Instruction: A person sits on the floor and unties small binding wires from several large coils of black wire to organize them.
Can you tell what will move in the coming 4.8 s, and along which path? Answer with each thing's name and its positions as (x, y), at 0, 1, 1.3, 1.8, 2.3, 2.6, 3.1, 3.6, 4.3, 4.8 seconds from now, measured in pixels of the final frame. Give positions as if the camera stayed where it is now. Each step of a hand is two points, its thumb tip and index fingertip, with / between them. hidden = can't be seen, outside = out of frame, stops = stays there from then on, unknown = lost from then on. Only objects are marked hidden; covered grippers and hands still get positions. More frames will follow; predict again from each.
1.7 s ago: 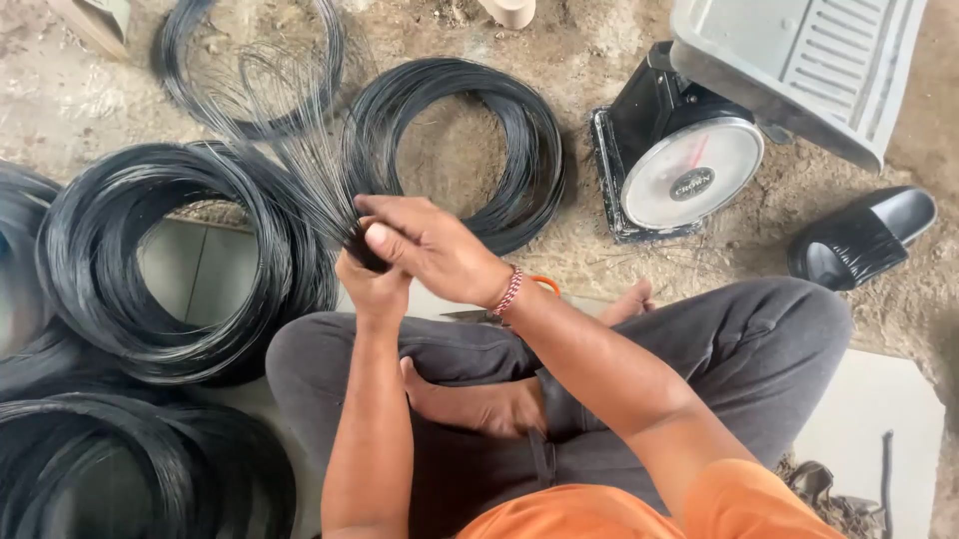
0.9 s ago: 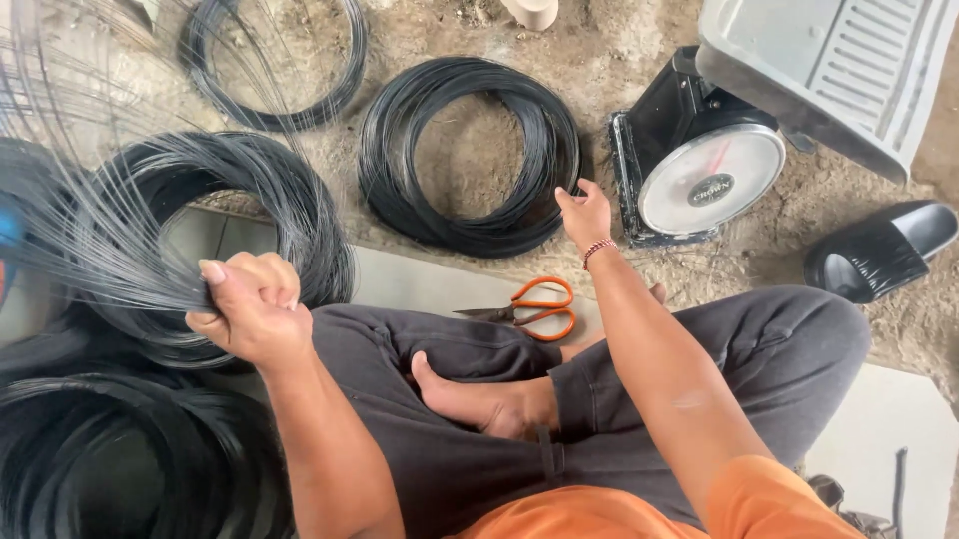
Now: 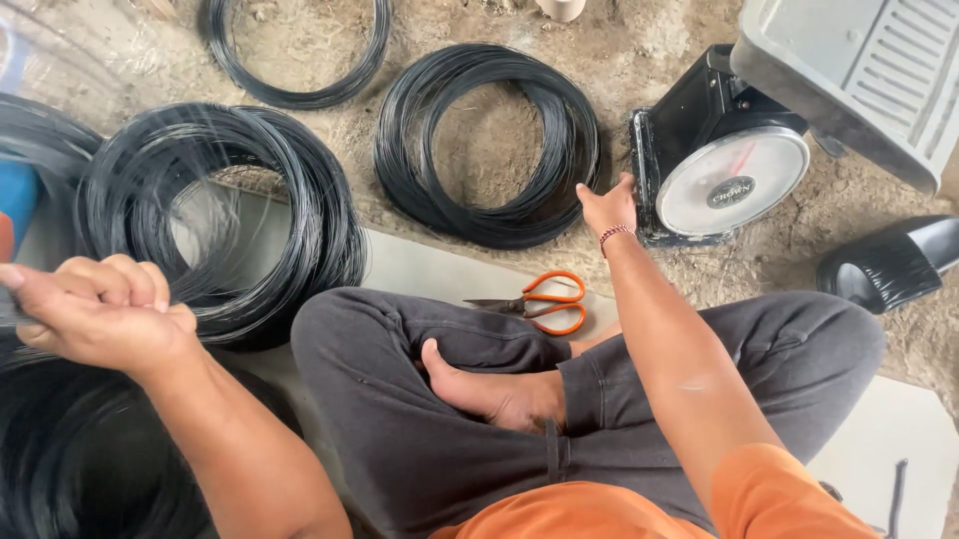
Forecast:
thin bundle of black wire loops: (97, 195) (303, 148) (323, 140) (222, 134) (276, 145) (317, 137) (309, 132) (318, 135) (203, 172) (154, 218)
left hand: (1, 279)/(21, 214) (364, 191)/(385, 234) (395, 195)/(393, 219) (268, 189)/(315, 247) (349, 187)/(369, 243) (401, 192)/(402, 219) (369, 181)/(395, 240) (412, 195)/(403, 217) (219, 221)/(270, 267) (74, 291)/(160, 333)
right hand: (582, 186)/(623, 176) (520, 187)/(521, 171) (431, 233)/(418, 221) (527, 205)/(537, 210) (523, 170)/(529, 145) (420, 214)/(380, 162) (578, 172)/(604, 169) (528, 121)/(521, 117) (562, 187)/(568, 179) (584, 172)/(602, 166)

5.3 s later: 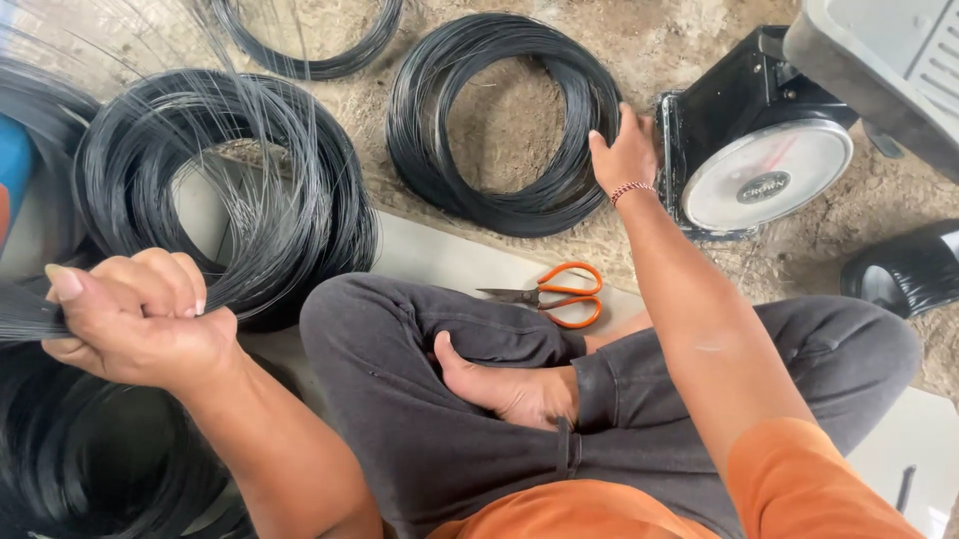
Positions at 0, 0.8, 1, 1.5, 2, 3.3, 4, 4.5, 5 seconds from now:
thin bundle of black wire loops: (150, 202) (144, 164) (232, 121) (409, 78) (337, 79) (168, 150) (241, 275) (198, 191) (351, 153)
orange-handled scissors: (551, 296) (551, 296) (551, 296) (551, 296) (551, 296) (526, 252) (489, 148) (515, 135) (554, 318)
left hand: (56, 281)/(147, 333) (187, 218)/(209, 275) (315, 182)/(321, 222) (438, 151)/(432, 204) (401, 154)/(419, 188) (207, 184)/(250, 269) (148, 318)/(135, 282) (214, 240)/(239, 315) (356, 196)/(354, 264)
right hand: (594, 131)/(624, 106) (641, 59)/(639, 69) (618, 68)/(624, 78) (432, 20)/outside (606, 102)/(541, 103) (500, 255)/(530, 278) (468, 137)/(472, 173) (530, 141)/(514, 165) (559, 257)/(560, 233)

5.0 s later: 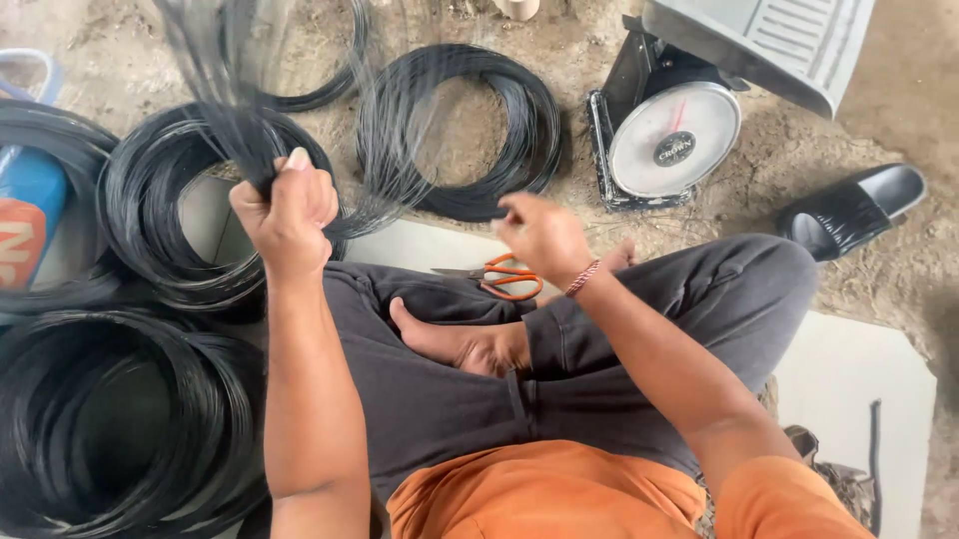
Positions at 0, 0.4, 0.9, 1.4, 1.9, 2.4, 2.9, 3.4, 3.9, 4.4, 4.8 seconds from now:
thin bundle of black wire loops: (292, 120) (484, 189) (489, 197) (480, 190) (461, 186) (454, 191) (450, 223) (492, 213) (503, 219) (488, 217) (504, 155)
left hand: (299, 155)/(303, 211) (430, 187)/(405, 214) (419, 208)/(406, 225) (396, 199)/(383, 229) (353, 184)/(346, 231) (378, 201)/(363, 228) (442, 198)/(411, 218) (436, 220)/(422, 234) (477, 186)/(464, 214) (458, 185)/(455, 217) (425, 160)/(437, 197)
right hand: (499, 224)/(499, 205) (536, 139)/(539, 127) (559, 177)/(569, 164) (552, 145)/(572, 151) (548, 142)/(563, 163) (524, 152)/(536, 168) (453, 202)/(481, 197) (551, 159)/(550, 171) (479, 197)/(498, 190) (514, 177)/(513, 167) (622, 172)/(614, 167)

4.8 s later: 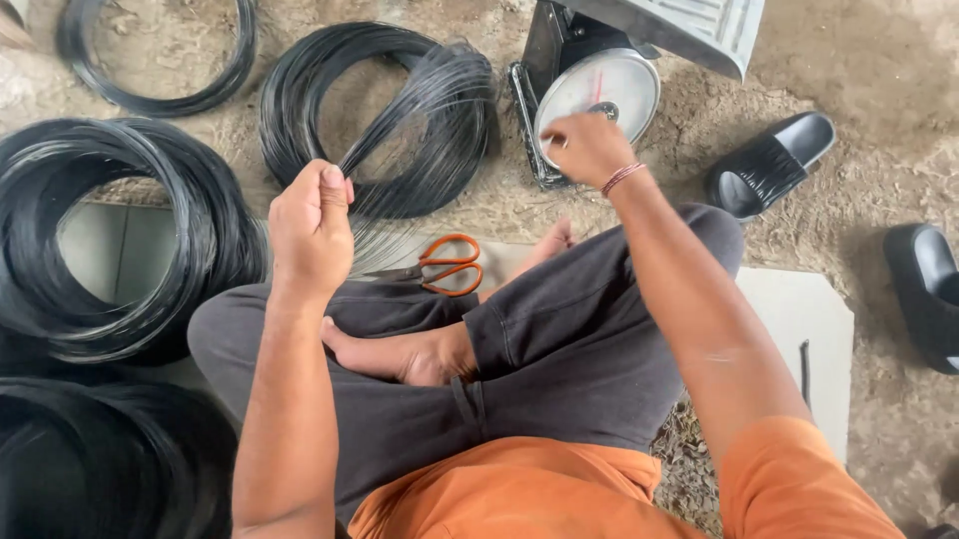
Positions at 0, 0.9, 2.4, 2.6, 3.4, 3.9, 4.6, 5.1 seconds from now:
thin bundle of black wire loops: (412, 150) (409, 148) (417, 184) (409, 184) (463, 188) (479, 192) (435, 184) (456, 150)
short binding wire: hidden hidden hidden hidden (496, 171) (415, 185) (369, 164) (379, 183)
left hand: (322, 166)/(345, 205) (325, 181)/(350, 218) (341, 189)/(350, 226) (349, 183)/(356, 217) (398, 203)/(394, 233) (408, 217)/(415, 254) (373, 190)/(383, 164) (359, 196)/(384, 231)
right hand: (549, 147)/(541, 142) (514, 212)/(518, 216) (453, 159)/(477, 66) (517, 119)/(527, 53) (424, 208)/(424, 212) (396, 168)/(405, 169) (331, 136)/(323, 68) (374, 182)/(377, 155)

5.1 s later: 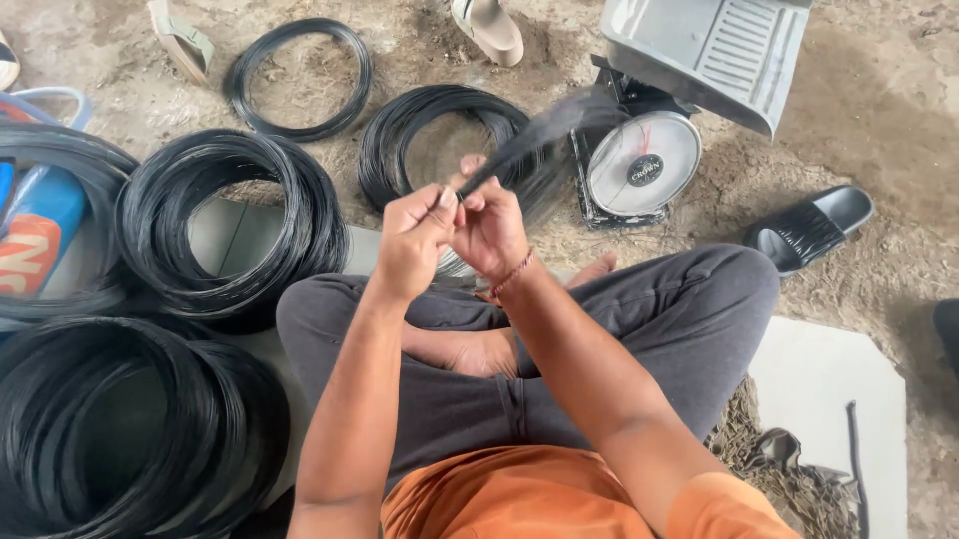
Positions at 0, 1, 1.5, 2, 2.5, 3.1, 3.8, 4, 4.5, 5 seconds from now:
thin bundle of black wire loops: (532, 165) (504, 182) (502, 156) (471, 167) (491, 183) (529, 165) (487, 183) (490, 190) (552, 177) (499, 153)
short binding wire: (463, 192) (435, 173) (453, 193) (402, 159) (432, 156) (462, 167) (432, 169) (441, 189) (481, 204) (452, 192)
left hand: (451, 193)/(465, 225) (434, 200)/(446, 221) (441, 197)/(455, 231) (415, 185)/(430, 187) (428, 192)/(448, 204) (455, 207)/(475, 230) (453, 206)/(464, 194) (437, 216)/(448, 246) (469, 213)/(469, 258) (441, 208)/(450, 190)
right hand: (460, 190)/(465, 169) (428, 145)/(413, 162) (455, 184)/(462, 176) (450, 154)/(451, 170) (427, 140)/(414, 152) (449, 146)/(445, 150) (422, 134)/(410, 149) (425, 140)/(417, 155) (441, 170)/(448, 177) (452, 174)/(462, 150)

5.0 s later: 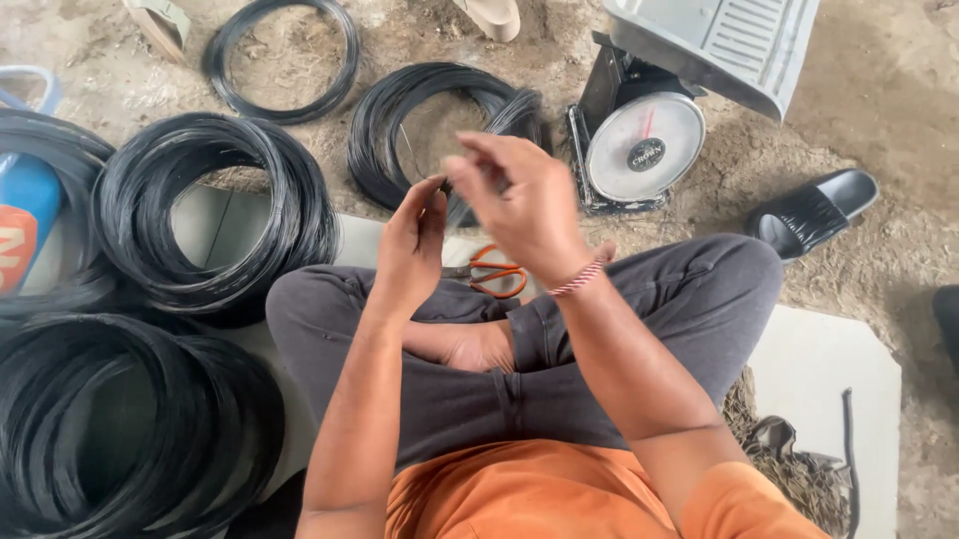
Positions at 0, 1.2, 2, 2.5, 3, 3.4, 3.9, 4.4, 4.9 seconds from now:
thin bundle of black wire loops: (494, 142) (485, 141) (464, 132) (465, 122) (464, 151) (493, 155) (534, 185) (450, 156) (448, 150)
short binding wire: (445, 183) (430, 173) (413, 166) (425, 169) (433, 183) (440, 184) (425, 174) (338, 172) (310, 170)
left hand: (434, 201)/(443, 180) (413, 184)/(432, 173) (391, 177)/(404, 172) (414, 183)/(418, 190) (434, 196)/(429, 202) (420, 191)/(428, 209) (398, 194)/(418, 217) (332, 191)/(346, 229) (313, 200)/(334, 233)
right hand: (444, 166)/(455, 141) (435, 160)/(437, 171) (423, 159)/(426, 168) (424, 168)/(430, 173) (441, 181)/(441, 190) (438, 187)/(424, 186) (460, 178)/(425, 155) (581, 169)/(617, 152) (603, 159)/(561, 164)

